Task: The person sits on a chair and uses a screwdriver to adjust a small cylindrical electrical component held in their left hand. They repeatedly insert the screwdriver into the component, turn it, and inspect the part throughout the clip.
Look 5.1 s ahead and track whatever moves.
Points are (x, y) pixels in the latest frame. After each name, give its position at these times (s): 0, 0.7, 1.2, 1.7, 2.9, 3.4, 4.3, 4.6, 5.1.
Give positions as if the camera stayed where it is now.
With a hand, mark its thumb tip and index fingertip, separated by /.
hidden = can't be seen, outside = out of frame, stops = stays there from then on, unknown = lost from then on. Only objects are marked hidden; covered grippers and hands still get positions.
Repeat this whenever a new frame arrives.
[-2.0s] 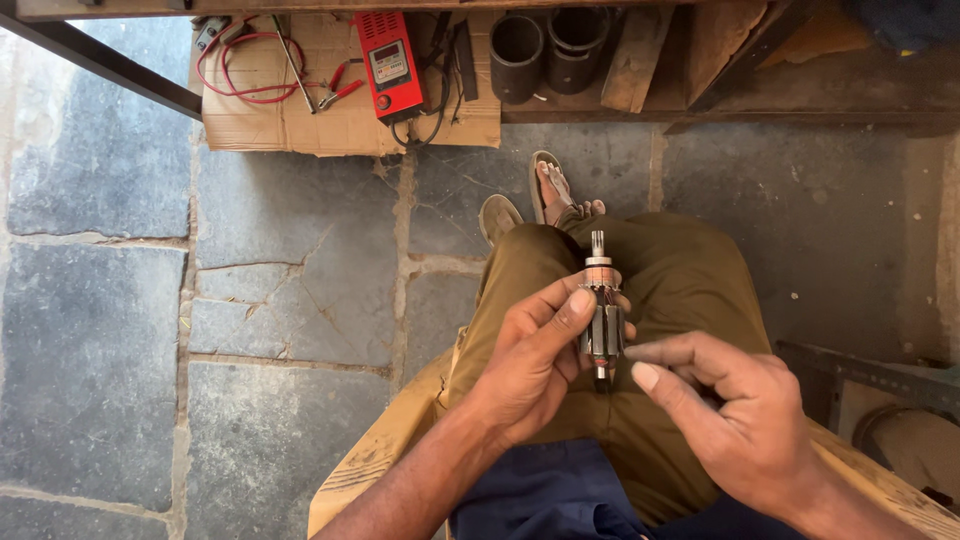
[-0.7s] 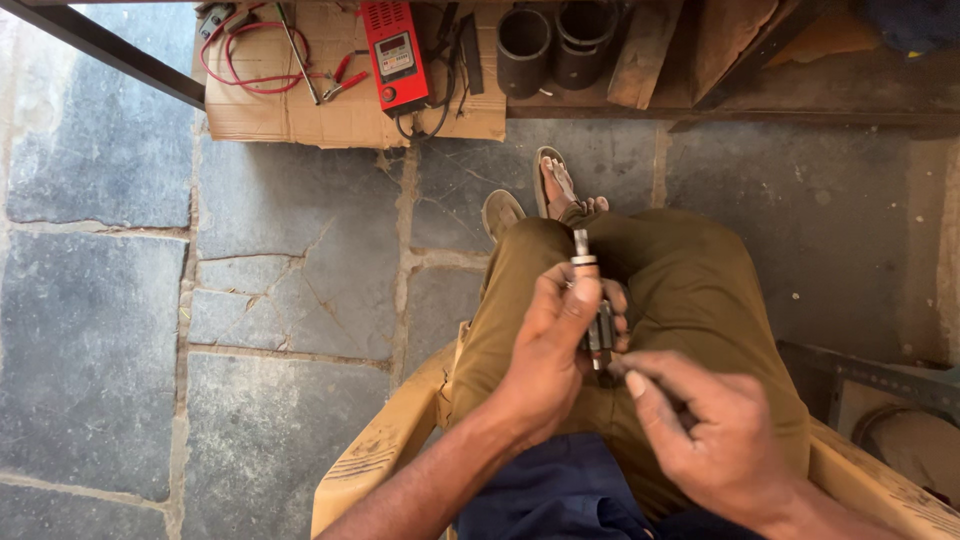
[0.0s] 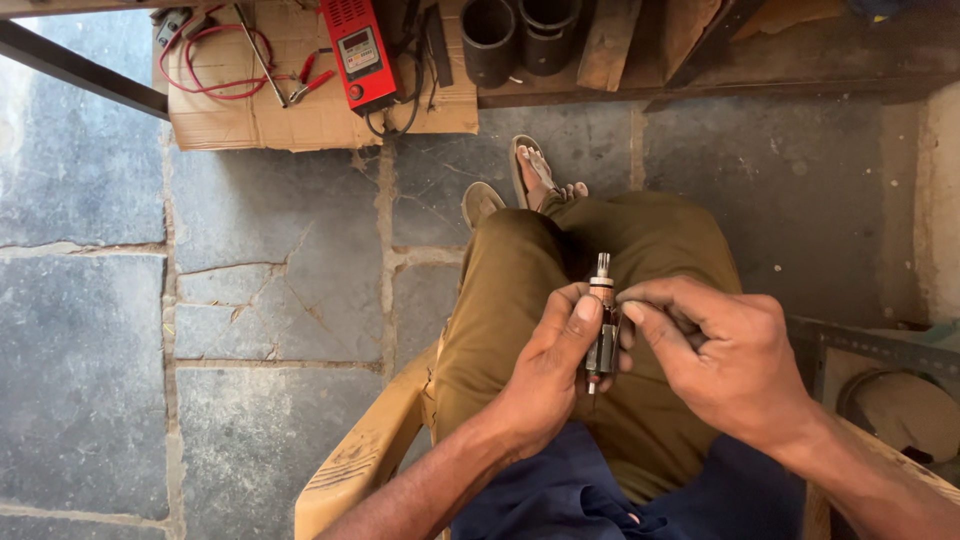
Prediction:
small cylindrical motor armature: (600, 327) (607, 334) (576, 332) (568, 337) (546, 307) (561, 311) (582, 320) (584, 328) (582, 329)
thin metal wire: (619, 303) (627, 300) (606, 312) (586, 339) (561, 365) (576, 366) (599, 325) (598, 307) (609, 307)
left hand: (584, 300)/(611, 294) (597, 309)/(620, 306) (570, 323)/(594, 308) (561, 323)/(589, 312) (537, 273)/(555, 253) (565, 282)/(572, 253) (570, 287)/(596, 262) (576, 298)/(602, 274) (596, 311)/(613, 291)
right hand: (636, 314)/(630, 296) (637, 308)/(641, 293) (622, 325)/(621, 308) (623, 360)/(594, 331) (575, 381)/(570, 363) (587, 380)/(583, 365) (612, 333)/(614, 314) (613, 316)/(615, 300) (617, 316)/(620, 300)

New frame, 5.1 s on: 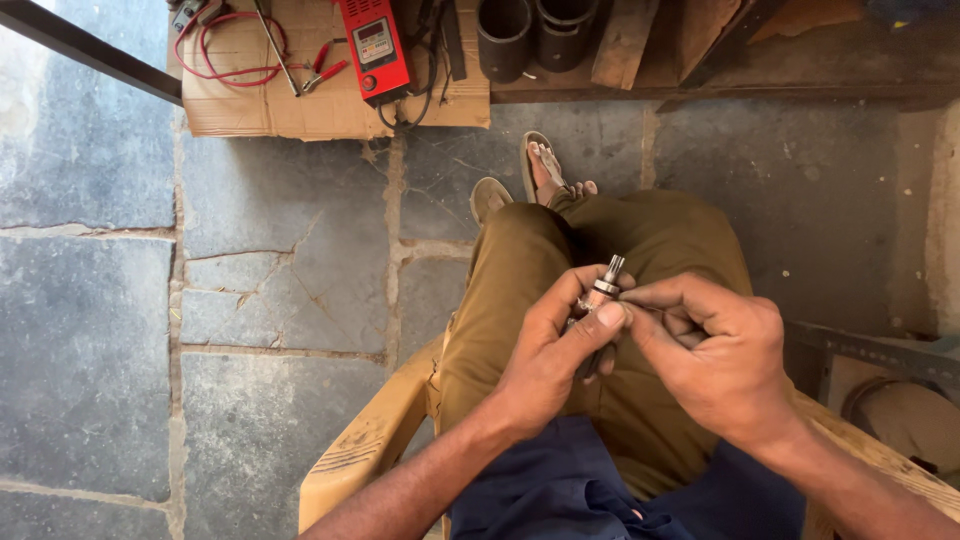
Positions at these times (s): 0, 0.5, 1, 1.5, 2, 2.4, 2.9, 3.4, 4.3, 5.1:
small cylindrical motor armature: (594, 322) (577, 325) (556, 322) (535, 304) (560, 302) (576, 313) (594, 322) (608, 321) (573, 314) (374, 204)
thin metal wire: (622, 301) (595, 320) (576, 331) (558, 356) (575, 363) (592, 328) (610, 306) (628, 306) (592, 324) hidden
left hand: (610, 304)/(627, 285) (574, 288)/(602, 285) (555, 287)/(575, 272) (527, 265)/(540, 260) (560, 270)/(562, 258) (575, 277)/(582, 266) (580, 278)/(602, 277) (597, 281)/(620, 288) (571, 260)/(599, 267) (359, 176)/(376, 151)
right hand: (630, 311)/(633, 295) (622, 334)/(601, 312) (595, 351)/(583, 325) (571, 376)/(563, 359) (587, 376)/(584, 360) (603, 340)/(604, 320) (622, 315)/(629, 299) (634, 311)/(637, 299) (615, 339)/(608, 317) (860, 177)/(878, 149)

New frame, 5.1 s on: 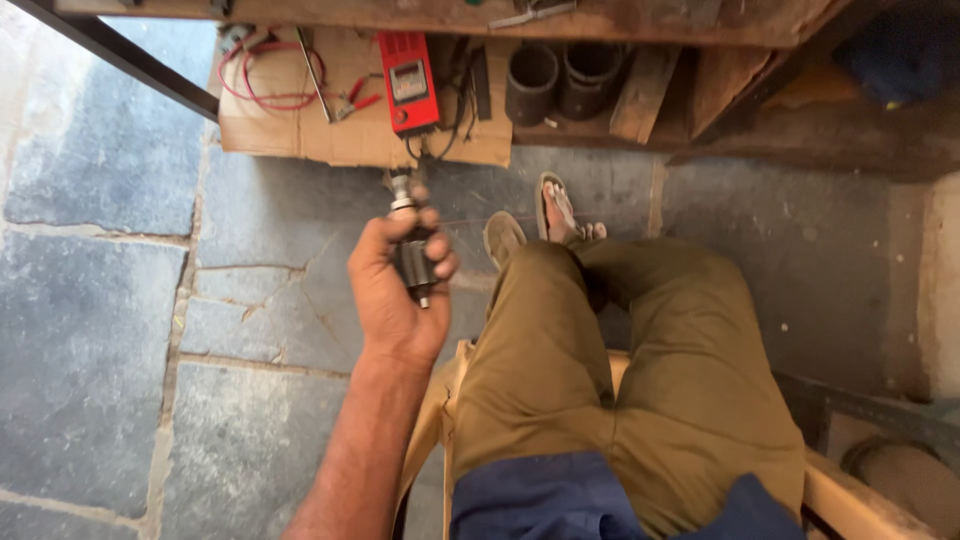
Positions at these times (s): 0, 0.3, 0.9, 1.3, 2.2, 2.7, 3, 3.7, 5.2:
small cylindrical motor armature: (411, 243) (479, 285) (598, 356) (601, 349) (610, 318) (616, 299) (709, 390) (743, 390) hidden
left hand: (401, 217)/(417, 196) (476, 251)/(490, 252) (608, 334)/(627, 319) (588, 324)/(624, 301) unknown
right hand: (844, 250)/(859, 227) (879, 214)/(914, 179) (634, 373)/(638, 339) (632, 384)/(635, 345) (627, 325)/(629, 290) (656, 362)/(679, 303) (720, 399)/(762, 324) (716, 284)/(694, 226) unknown

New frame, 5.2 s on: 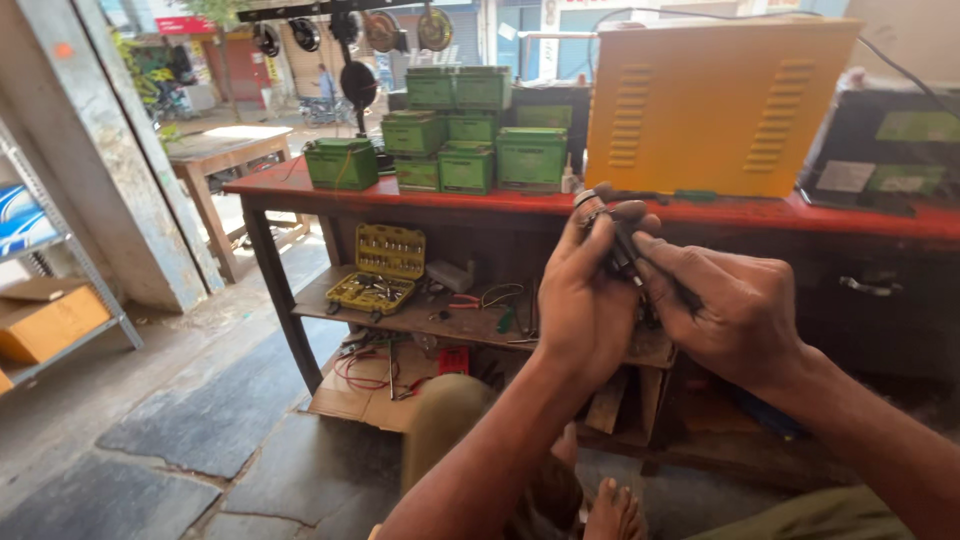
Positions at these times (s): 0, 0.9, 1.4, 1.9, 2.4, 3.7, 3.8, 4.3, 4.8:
small cylindrical motor armature: (610, 240) (570, 269) (567, 276) (560, 287) (556, 299) (540, 308) (539, 307) (542, 307) (563, 309)
thin metal wire: (634, 249) (597, 286) (586, 296) (579, 315) (571, 330) (558, 353) (558, 354) (559, 357) (577, 328)
left hand: (597, 224)/(607, 199) (585, 274)/(578, 220) (546, 246)/(575, 239) (544, 260)/(565, 254) (548, 265)/(568, 271) (483, 266)/(550, 283) (482, 265)/(549, 282) (487, 264)/(553, 284) (517, 265)/(578, 296)
right hand: (642, 270)/(640, 238) (605, 293)/(601, 269) (590, 312)/(589, 290) (583, 332)/(582, 312) (575, 343)/(573, 324) (566, 370)/(564, 352) (564, 372)/(563, 354) (563, 375)/(562, 357) (582, 345)/(583, 326)

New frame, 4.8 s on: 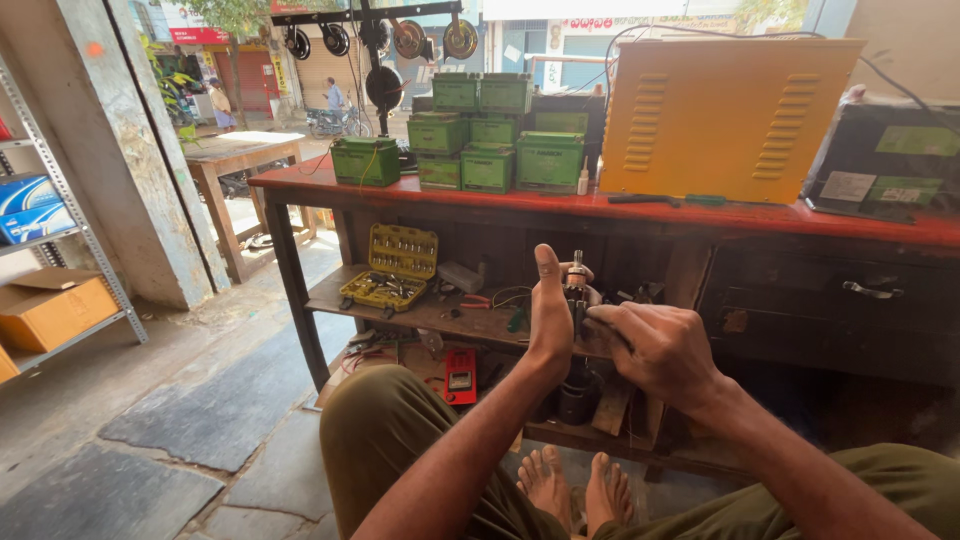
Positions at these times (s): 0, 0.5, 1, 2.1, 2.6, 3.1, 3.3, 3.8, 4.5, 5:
small cylindrical motor armature: (576, 297) (585, 302) (595, 308) (579, 306) (572, 299) (551, 294) (553, 292) (547, 295) (583, 302) (577, 302)
thin metal wire: (590, 314) (603, 301) (610, 292) (601, 290) (588, 307) (574, 323) (573, 326) (566, 336) (601, 302) (590, 318)
left hand: (535, 252)/(590, 286) (545, 255)/(599, 290) (567, 265)/(608, 304) (574, 257)/(599, 285) (564, 254)/(589, 276) (535, 246)/(561, 262) (534, 247)/(561, 262) (526, 250)/(550, 263) (581, 277)/(591, 272) (561, 253)/(590, 281)
right hand: (594, 330)/(596, 312) (607, 315)/(609, 301) (613, 303)/(617, 292) (610, 300)/(605, 288) (599, 318)/(591, 307) (587, 335)/(579, 330) (584, 338)/(575, 329) (576, 344)/(569, 336) (607, 311)/(606, 301) (595, 328)/(590, 319)

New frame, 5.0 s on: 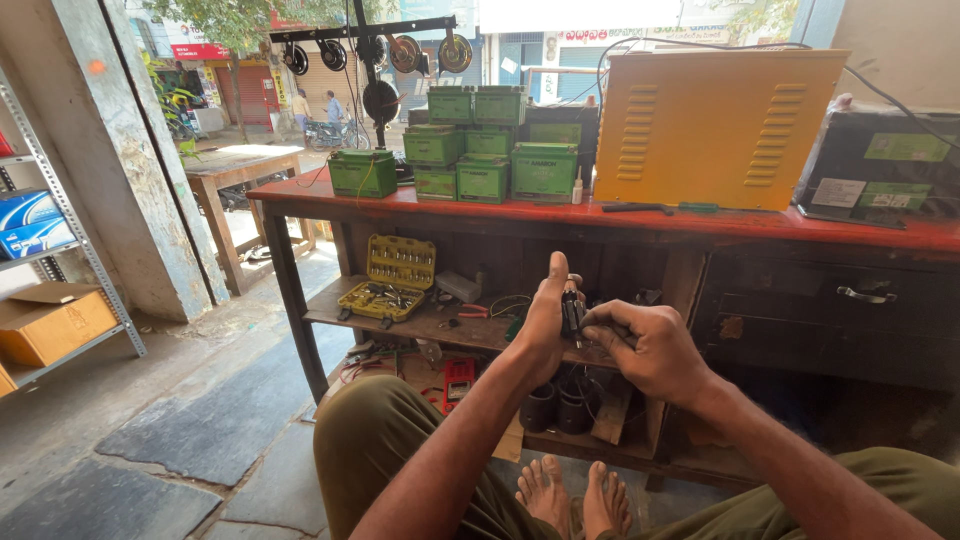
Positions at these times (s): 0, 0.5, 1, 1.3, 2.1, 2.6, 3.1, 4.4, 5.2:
small cylindrical motor armature: (571, 307) (581, 310) (552, 294) (549, 290) (578, 302) (585, 303) (589, 302) (572, 298) (562, 296)
thin metal wire: (585, 322) (593, 306) (585, 329) (579, 323) (592, 307) (600, 297) (605, 288) (589, 297) (577, 315)
left hand: (554, 259)/(584, 286) (556, 259)/(595, 286) (541, 272)/(552, 266) (540, 271)/(547, 262) (580, 283)/(583, 270) (583, 274)/(598, 275) (573, 261)/(604, 276) (558, 262)/(595, 275) (544, 261)/(578, 265)
right hand: (590, 333)/(585, 324) (600, 314)/(594, 303) (591, 338)/(589, 328) (589, 333)/(579, 320) (597, 320)/(594, 303) (605, 306)/(605, 293) (610, 292)/(609, 286) (598, 308)/(593, 295) (582, 332)/(580, 312)

